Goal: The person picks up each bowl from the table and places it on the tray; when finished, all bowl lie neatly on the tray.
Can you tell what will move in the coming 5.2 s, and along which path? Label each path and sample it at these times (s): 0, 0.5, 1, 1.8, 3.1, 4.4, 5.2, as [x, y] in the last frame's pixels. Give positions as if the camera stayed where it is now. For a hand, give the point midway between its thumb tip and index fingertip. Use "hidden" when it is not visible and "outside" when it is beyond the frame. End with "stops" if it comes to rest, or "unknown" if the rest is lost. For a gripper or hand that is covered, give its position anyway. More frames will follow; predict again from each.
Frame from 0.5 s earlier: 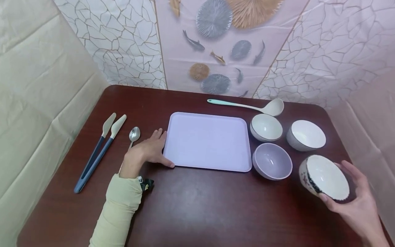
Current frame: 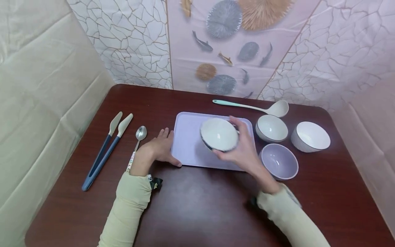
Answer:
white bowl with scalloped rim and dark pattern: [219, 135] [196, 120] stops
bright white bowl with thin dark rim: [311, 137] [311, 137] [311, 137] [311, 137] [305, 148] [231, 125] [232, 126]
right hand: [226, 135] [202, 119] [210, 121] [324, 133] [313, 148] [240, 121] [284, 162]

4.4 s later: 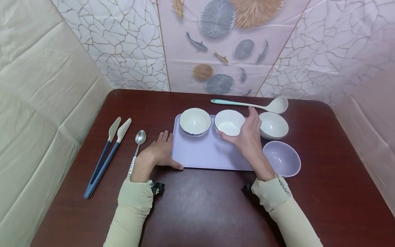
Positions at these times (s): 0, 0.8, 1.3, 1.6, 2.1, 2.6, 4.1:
purple bowl: [282, 159] [279, 160] [286, 160] [251, 168] [196, 154] stops
pale gray-white bowl: [273, 126] [273, 126] [273, 126] [273, 126] [273, 126] [273, 126] [274, 142]
right hand: [238, 120] [284, 160] [290, 159] [259, 165] [202, 152] [199, 149] [279, 135]

